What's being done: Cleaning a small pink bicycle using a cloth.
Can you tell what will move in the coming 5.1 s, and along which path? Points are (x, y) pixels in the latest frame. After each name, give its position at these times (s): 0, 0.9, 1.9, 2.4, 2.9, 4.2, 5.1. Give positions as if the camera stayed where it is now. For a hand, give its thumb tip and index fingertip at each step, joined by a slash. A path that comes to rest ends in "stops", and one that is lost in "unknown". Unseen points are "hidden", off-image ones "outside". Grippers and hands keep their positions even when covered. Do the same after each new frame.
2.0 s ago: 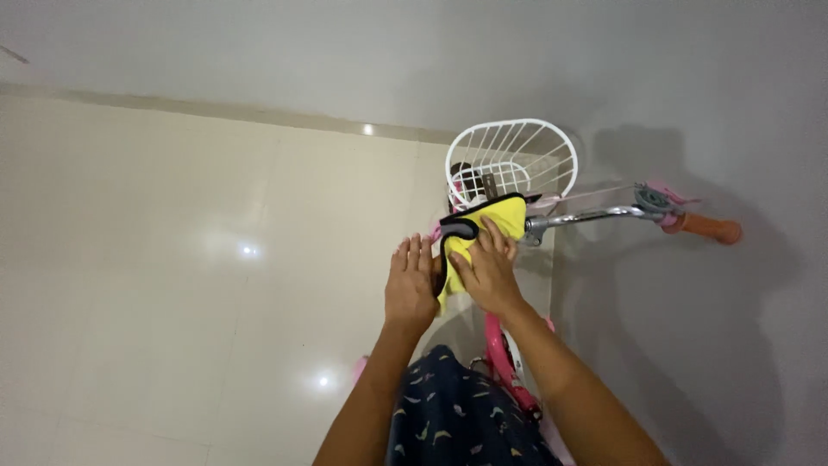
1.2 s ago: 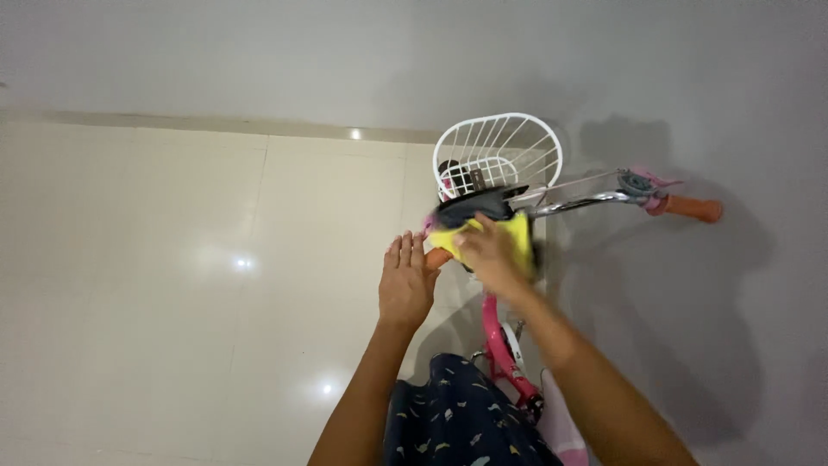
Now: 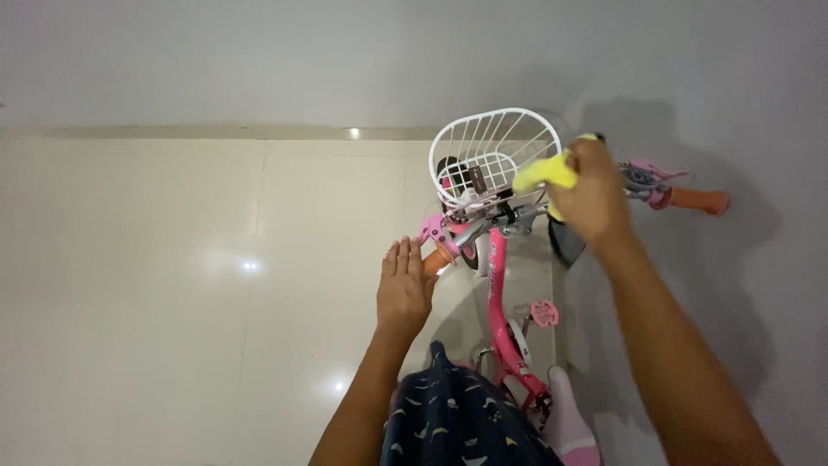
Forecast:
yellow and gray cloth: (556, 184) (491, 217) (445, 225) (437, 220) (504, 203) (585, 202) (557, 206)
small pink bicycle: (498, 308) (506, 313) (486, 331) (481, 328) (482, 325) (534, 294) (543, 290)
left hand: (437, 277)/(415, 243) (436, 283)/(415, 248) (440, 293)/(395, 253) (441, 293)/(406, 254) (444, 297)/(423, 249) (434, 296)/(427, 237) (433, 292)/(435, 235)
right hand: (545, 190)/(561, 167) (477, 233)/(479, 221) (429, 259)/(431, 238) (431, 247)/(432, 238) (500, 197)/(502, 203) (602, 206)/(602, 200) (566, 198)/(557, 208)

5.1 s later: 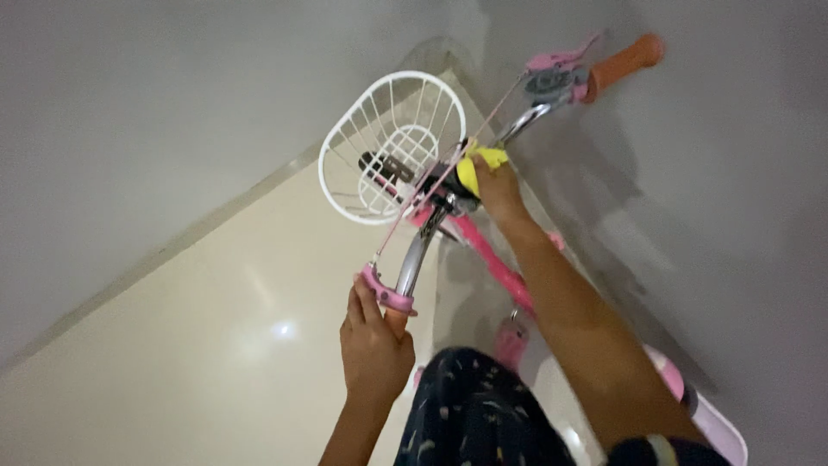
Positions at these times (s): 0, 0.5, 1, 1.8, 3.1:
yellow and gray cloth: (477, 167) (478, 164) (495, 188) (421, 231) (648, 342)
small pink bicycle: (502, 272) (483, 275) (494, 302) (508, 313) (531, 308)
left hand: (396, 336)/(362, 281) (396, 329)/(358, 280) (393, 333)/(354, 276) (401, 328)/(360, 276) (374, 338)/(359, 310)
right hand: (481, 155)/(480, 168) (470, 150)/(466, 160) (487, 205)/(494, 187) (428, 216)/(416, 226) (616, 330)/(617, 319)

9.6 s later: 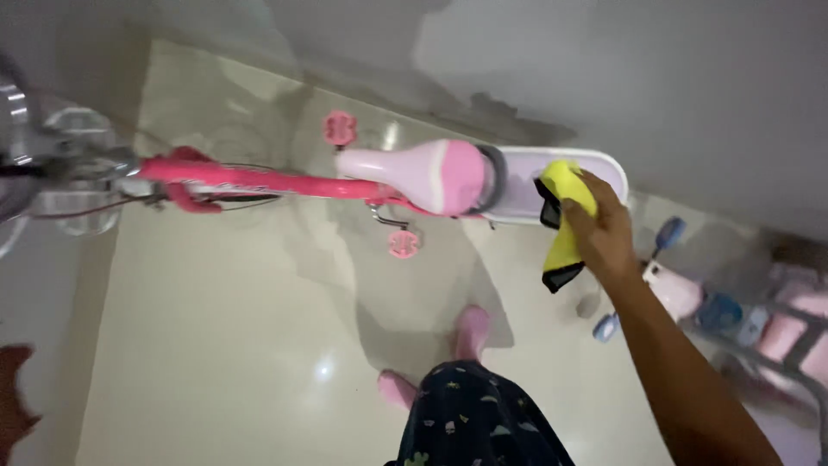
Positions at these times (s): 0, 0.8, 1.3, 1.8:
yellow and gray cloth: (565, 217) (451, 149) (477, 158) (477, 167)
small pink bicycle: (330, 186) (278, 198) (277, 198) (299, 199)
left hand: (42, 410)/(29, 337) (32, 362)/outside (6, 357)/outside (21, 362)/outside
right hand: (571, 202)/(574, 174) (421, 204)/(427, 152) (455, 208)/(458, 149) (456, 203)/(456, 166)

